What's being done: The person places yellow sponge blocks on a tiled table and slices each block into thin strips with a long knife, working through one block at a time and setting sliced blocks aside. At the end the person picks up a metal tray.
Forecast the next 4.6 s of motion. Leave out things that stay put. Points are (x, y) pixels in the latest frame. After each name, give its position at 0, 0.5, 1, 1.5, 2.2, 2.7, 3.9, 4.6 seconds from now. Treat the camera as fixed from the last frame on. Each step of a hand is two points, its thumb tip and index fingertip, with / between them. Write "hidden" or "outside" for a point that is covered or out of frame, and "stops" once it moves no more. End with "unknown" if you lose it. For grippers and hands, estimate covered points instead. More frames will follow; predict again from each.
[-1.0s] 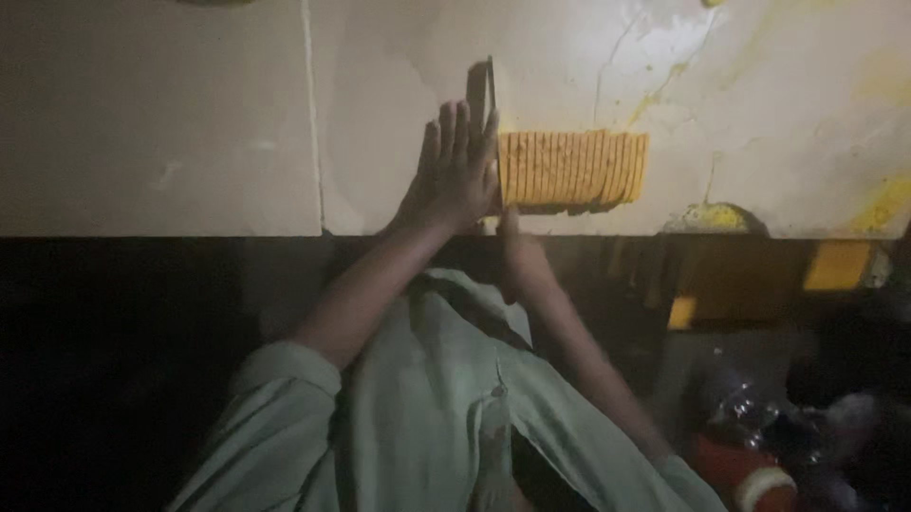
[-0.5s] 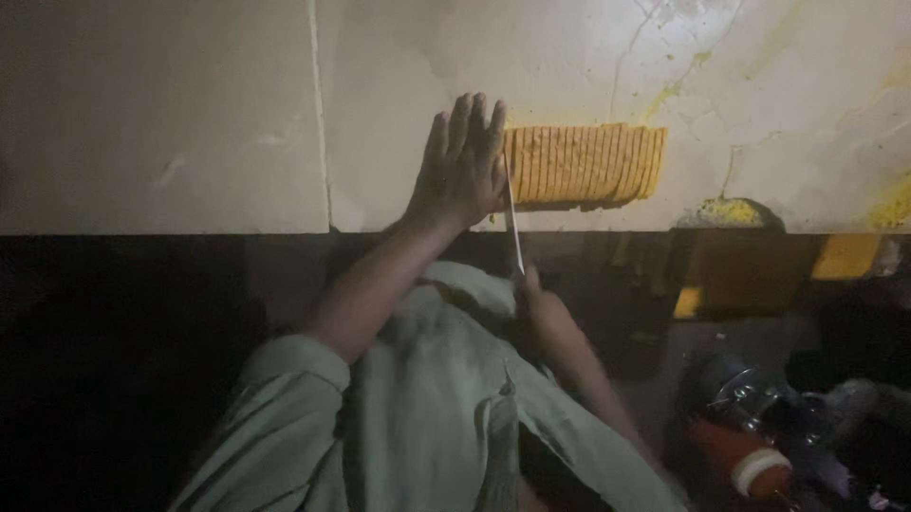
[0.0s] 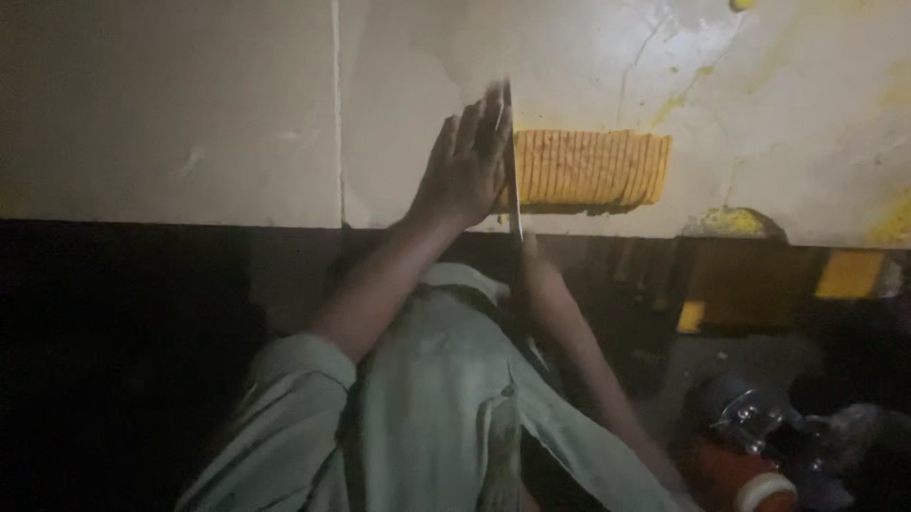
long knife with wooden handle: (514, 185) (524, 113) (502, 132) (492, 167) (674, 134) (493, 50) (521, 233) outside
sliced yellow sponge block: (581, 168) (582, 167) (581, 169) (582, 169) (590, 170) (372, 134) (64, 25) (64, 25)
left hand: (507, 159)/(505, 103) (490, 145)/(486, 91) (497, 158)/(494, 101) (492, 154)/(479, 103) (524, 60)/outside (398, 181)/(311, 138) (369, 127)/(346, 56) (559, 183)/(518, 111)
right hand: (501, 252)/(503, 247) (498, 208)/(518, 170) (491, 218)/(512, 187) (473, 255)/(505, 213) (687, 188)/(664, 201) (491, 120)/(489, 93) (587, 232)/(573, 215) outside

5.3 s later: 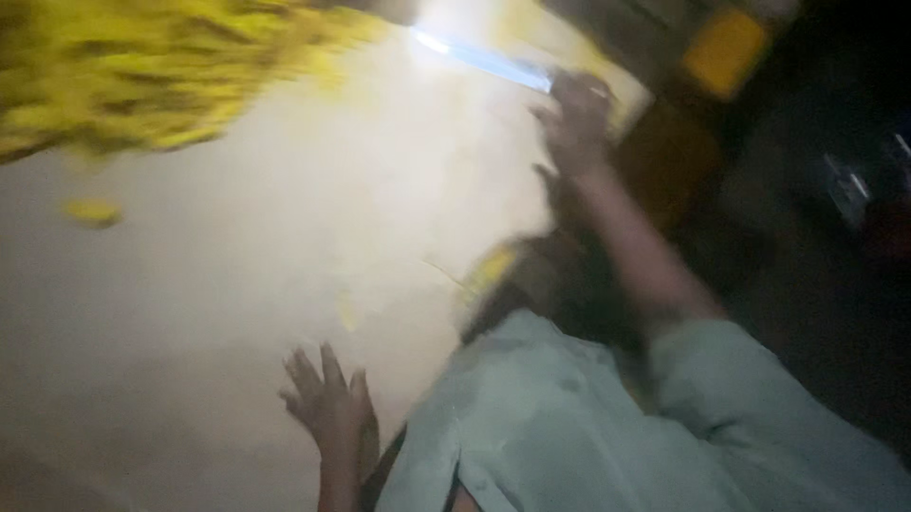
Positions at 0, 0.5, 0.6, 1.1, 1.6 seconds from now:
long knife with wooden handle: (505, 67) (551, 44) stops
metal tray of yellow sponge: (683, 121) (683, 121) (683, 121) (686, 174) (795, 238)
left hand: (363, 375)/(321, 345) (488, 270)/(456, 229) (492, 265)/(449, 232) (492, 263)/(447, 233) (498, 254)/(485, 220)
right hand: (529, 102)/(548, 56) (603, 269)/(611, 253) (609, 256)/(618, 240) (607, 228)/(607, 231) (710, 275)/(713, 262)

